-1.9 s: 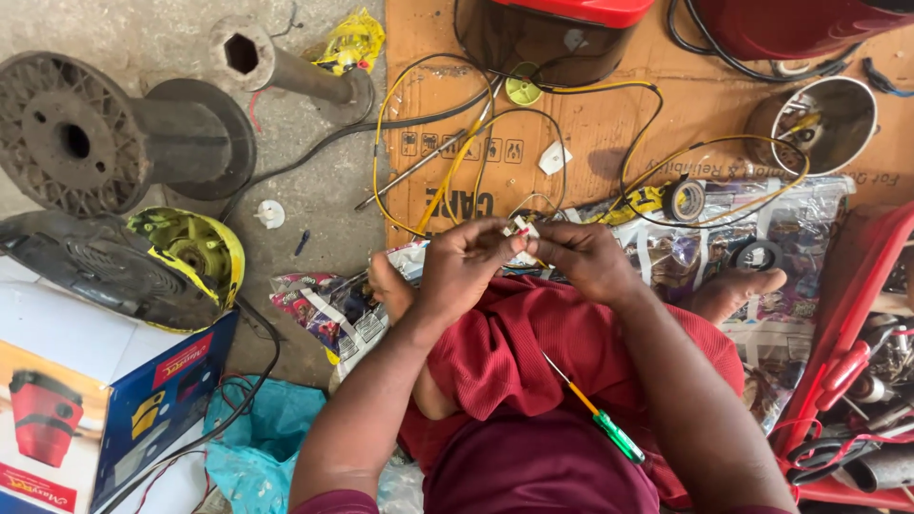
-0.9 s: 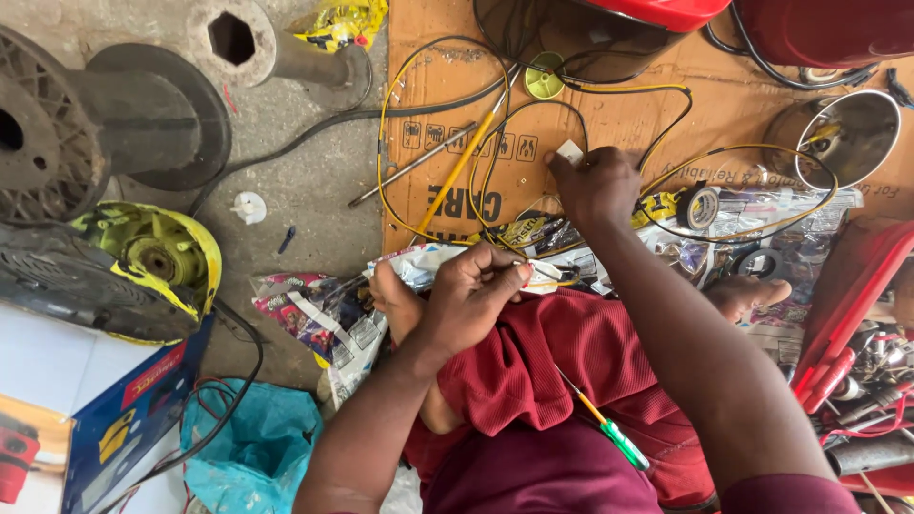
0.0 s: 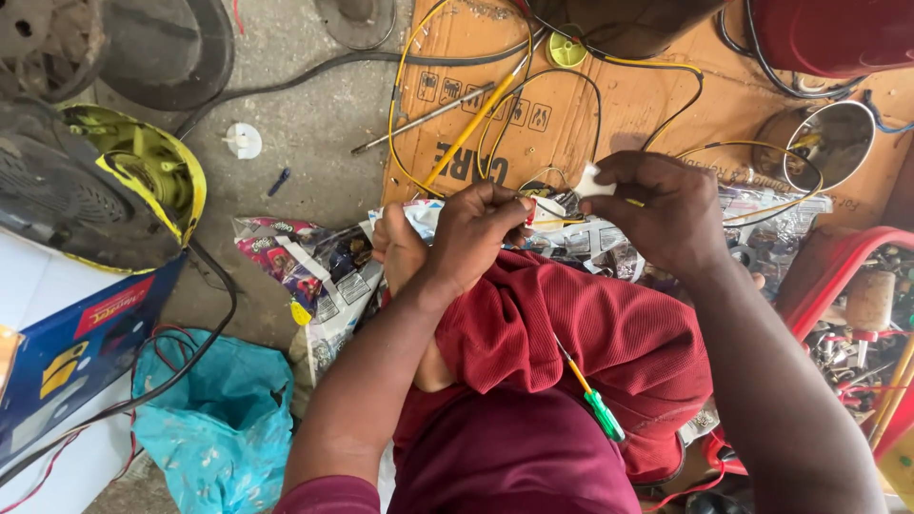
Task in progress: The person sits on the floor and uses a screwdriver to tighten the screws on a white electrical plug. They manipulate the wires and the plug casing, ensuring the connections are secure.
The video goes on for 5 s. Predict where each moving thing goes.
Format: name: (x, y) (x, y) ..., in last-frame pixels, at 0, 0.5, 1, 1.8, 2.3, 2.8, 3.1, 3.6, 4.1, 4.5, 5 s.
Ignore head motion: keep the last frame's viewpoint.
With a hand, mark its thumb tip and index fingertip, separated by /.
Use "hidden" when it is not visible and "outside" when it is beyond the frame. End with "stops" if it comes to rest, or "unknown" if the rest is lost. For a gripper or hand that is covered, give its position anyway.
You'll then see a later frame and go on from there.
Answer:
white two-pin plug body: (527, 213) (536, 218) (539, 221) (542, 228) (549, 223) (547, 229) (534, 223) (532, 230) (534, 236) (534, 228) (584, 199)
white plug cover: (591, 183) (556, 208) (552, 214) (561, 231) (557, 225) (551, 238) (537, 225) (536, 231) (543, 238) (542, 230) (588, 203)
yellow and black wire: (598, 114) (596, 123) (593, 117) (602, 108) (601, 109) (611, 108) (600, 113) (605, 122) (614, 117) (618, 120) (597, 126)
left hand: (527, 202)/(526, 208) (530, 200)/(529, 208) (534, 198)/(534, 206) (545, 209)/(532, 212) (553, 235)/(547, 211) (545, 224)/(546, 213) (530, 205)/(533, 220) (529, 208)/(531, 214) (533, 214)/(531, 225) (531, 201)/(531, 217) (523, 158)/(523, 148)
right hand: (591, 206)/(605, 181) (571, 226)/(571, 201) (566, 229)/(564, 203) (549, 246)/(547, 222) (567, 237)/(560, 215) (561, 226)/(556, 220) (569, 238)/(562, 217) (546, 246)/(546, 216) (542, 256)/(544, 229) (541, 246)/(547, 236) (604, 202)/(597, 203)

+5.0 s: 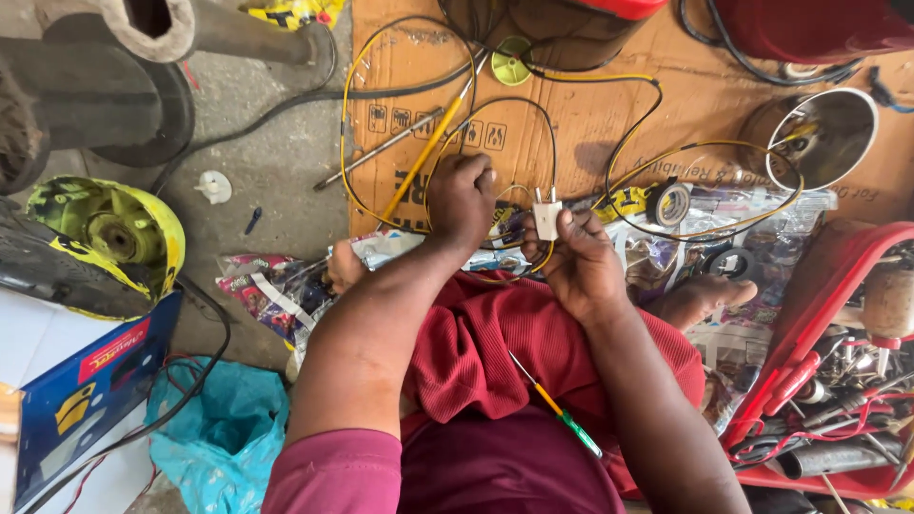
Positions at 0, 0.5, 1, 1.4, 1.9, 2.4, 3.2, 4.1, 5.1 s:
white two-pin plug body: (547, 216) (554, 211) (550, 225) (551, 228) (548, 221) (546, 256) (548, 265) (551, 283) (521, 247)
white plug cover: (547, 221) (554, 215) (551, 229) (551, 232) (547, 224) (548, 261) (546, 270) (547, 288) (520, 250)
green and yellow screwdriver: (558, 408) (558, 408) (558, 408) (558, 408) (558, 408) (558, 408) (558, 408) (558, 408) (618, 364)
yellow and black wire: (553, 140) (546, 141) (540, 156) (540, 162) (544, 162) (552, 169) (559, 166) (578, 164) (575, 169)
left hand: (489, 175)/(487, 165) (501, 167)/(501, 172) (542, 232)/(533, 226) (536, 225)/(538, 214) (544, 238)/(549, 225) (542, 272)/(543, 266) (529, 266)/(532, 269) (532, 274)/(544, 275) (510, 237)/(516, 242)
right hand: (568, 218)/(561, 219) (579, 204)/(550, 201) (571, 216)/(549, 213) (574, 218)/(549, 217) (562, 241)/(555, 239) (574, 238)/(551, 237) (556, 271)/(545, 257) (565, 294)/(545, 266) (619, 404)/(614, 356)

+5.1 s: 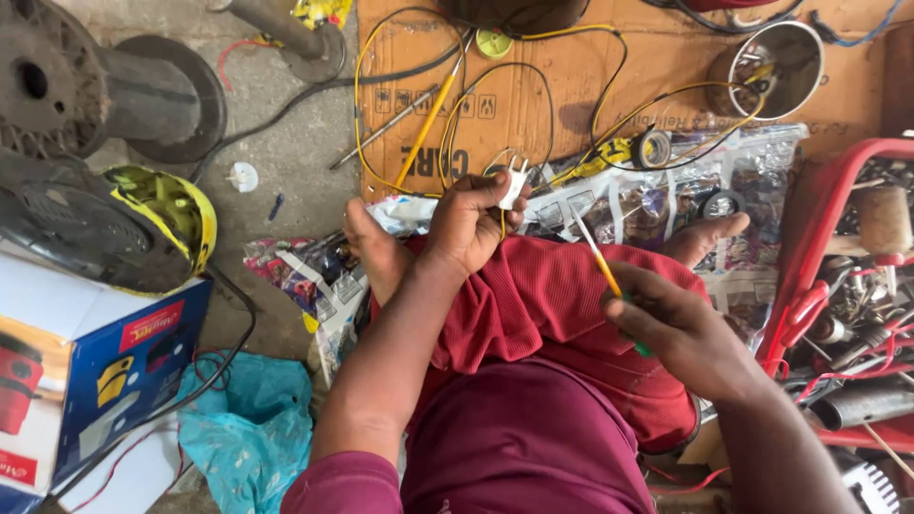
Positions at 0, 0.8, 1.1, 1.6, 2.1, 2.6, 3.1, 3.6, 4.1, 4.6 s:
white two-pin plug body: (511, 187) (509, 193) (514, 195) (520, 202) (516, 197) (518, 201) (521, 208) (520, 202) (522, 203) (515, 194)
white plug cover: (511, 190) (509, 196) (514, 198) (520, 205) (516, 200) (517, 204) (520, 211) (518, 205) (520, 205) (513, 196)
green and yellow screwdriver: (611, 283) (591, 245) (590, 248) (587, 262) (593, 251) (585, 261) (584, 250) (585, 250) (583, 258) (576, 255)
left hand: (500, 177)/(507, 184) (501, 178)/(517, 191) (504, 183)/(514, 189) (517, 194)/(509, 198) (515, 191)/(505, 196) (515, 192)/(509, 194) (521, 196)/(516, 203) (526, 215)/(522, 205) (527, 216)/(516, 207) (519, 207)/(511, 200)
right hand: (617, 322)/(611, 284) (598, 265)/(607, 243) (605, 255)/(602, 251) (594, 260)/(596, 260) (593, 264)/(600, 247) (594, 265)/(589, 271) (595, 252)/(598, 270) (593, 267)/(593, 251) (588, 268)/(592, 258) (589, 260)/(587, 260)

